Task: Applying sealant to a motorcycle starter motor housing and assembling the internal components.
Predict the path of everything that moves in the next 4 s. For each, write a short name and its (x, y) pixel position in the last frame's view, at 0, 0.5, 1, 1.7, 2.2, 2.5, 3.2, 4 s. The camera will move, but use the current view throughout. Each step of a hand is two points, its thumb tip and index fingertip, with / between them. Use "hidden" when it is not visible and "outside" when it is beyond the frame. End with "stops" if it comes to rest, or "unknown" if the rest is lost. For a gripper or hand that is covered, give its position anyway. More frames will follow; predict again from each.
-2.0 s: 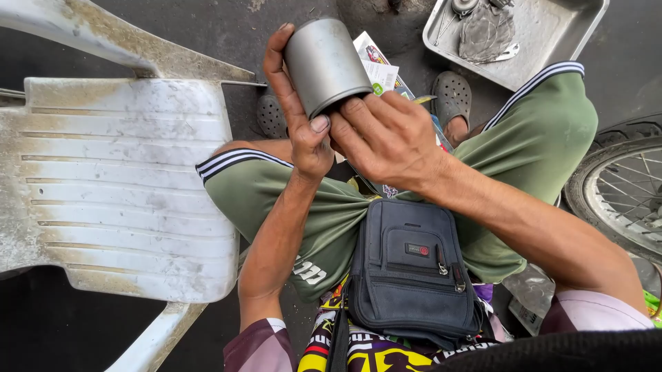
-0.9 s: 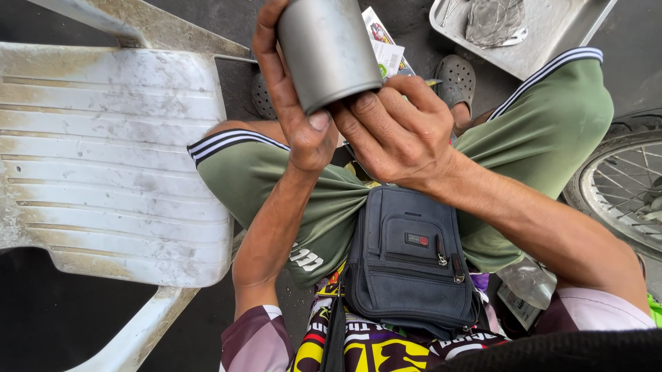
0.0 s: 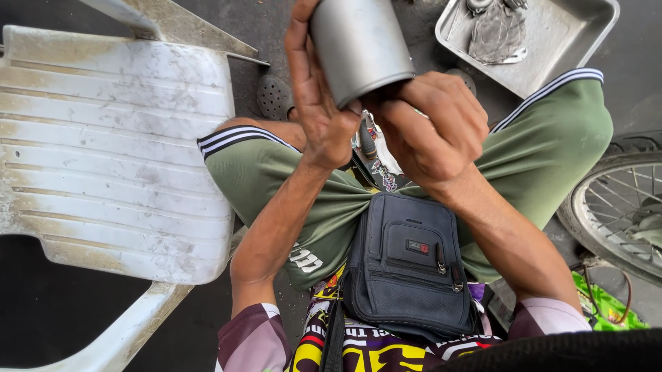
grey cylindrical starter motor housing: (361, 48) (357, 47) (345, 52) (354, 40) (357, 45) (357, 40) (351, 33) (357, 48)
left hand: (360, 94)/(303, 4) (356, 98)/(300, 3) (340, 106)/(297, 3) (349, 87)/outside (353, 104)/(304, 4) (351, 99)/outside (344, 86)/outside (358, 103)/(306, 0)
right hand: (388, 104)/(385, 105) (379, 72)/(441, 5) (367, 97)/(367, 97) (364, 87)/(374, 79) (366, 93)/(375, 84) (369, 86)/(379, 91) (365, 81)/(393, 78) (375, 87)/(398, 93)

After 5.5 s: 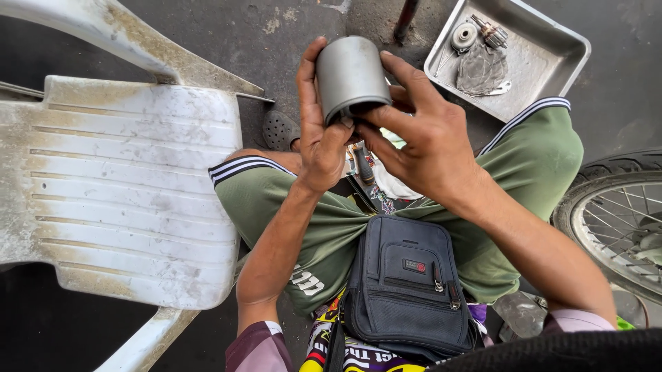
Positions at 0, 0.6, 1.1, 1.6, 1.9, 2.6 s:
left hand: (347, 121)/(321, 44) (350, 109)/(319, 40) (361, 112)/(329, 54) (357, 109)/(331, 64) (353, 111)/(322, 56) (348, 107)/(320, 66)
right hand: (361, 124)/(360, 113) (361, 107)/(396, 70) (367, 107)/(390, 64) (397, 100)/(395, 66) (401, 117)/(401, 78) (397, 114)/(396, 115)

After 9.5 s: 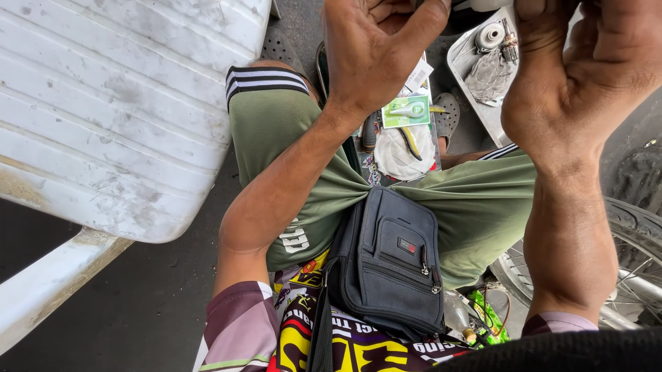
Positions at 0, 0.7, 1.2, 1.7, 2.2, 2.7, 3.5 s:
grey cylindrical starter motor housing: (450, 12) (444, 1) outside outside outside outside outside
small white glue tube: (486, 4) (489, 8) (478, 27) (571, 45) (518, 65) (494, 71) (559, 82)
left hand: (446, 2)/(431, 1) outside (444, 0)/outside (444, 13)/outside (446, 33)/outside (440, 26)/outside (436, 30)/outside
right hand: outside (509, 0)/(496, 4) (494, 25)/(494, 14) (590, 68)/(619, 49) (524, 79)/(540, 56) (503, 83)/(516, 62) (580, 103)/(589, 83)

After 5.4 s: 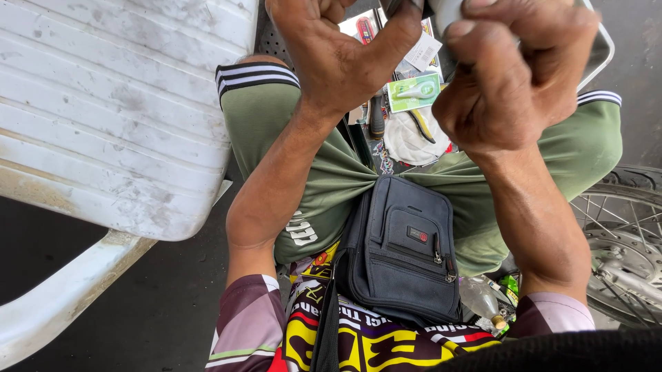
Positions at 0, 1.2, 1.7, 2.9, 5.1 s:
grey cylindrical starter motor housing: (409, 6) (397, 14) (398, 8) outside hidden
small white glue tube: (446, 14) (480, 24) (497, 26) outside hidden
left hand: outside/(348, 28) (403, 21)/outside (400, 18)/outside outside unknown
right hand: (486, 17)/(468, 18) (540, 40)/(507, 28) (538, 43)/(531, 37) outside unknown

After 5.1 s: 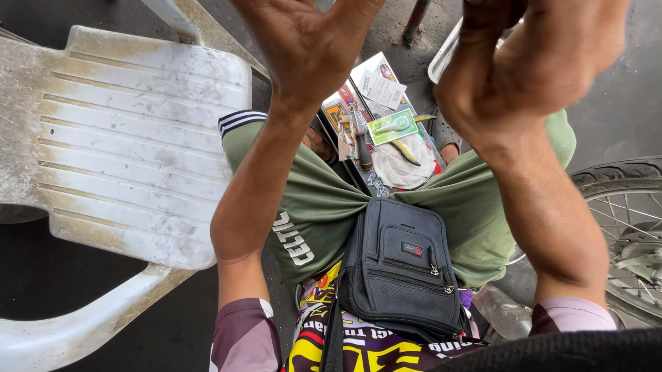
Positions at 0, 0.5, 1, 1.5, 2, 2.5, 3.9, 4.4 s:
grey cylindrical starter motor housing: hidden (378, 2) outside outside outside (381, 9) (387, 59) (390, 95)
small white glue tube: hidden (484, 28) (484, 42) (478, 53) (472, 62) (459, 73) (438, 88) (440, 91)

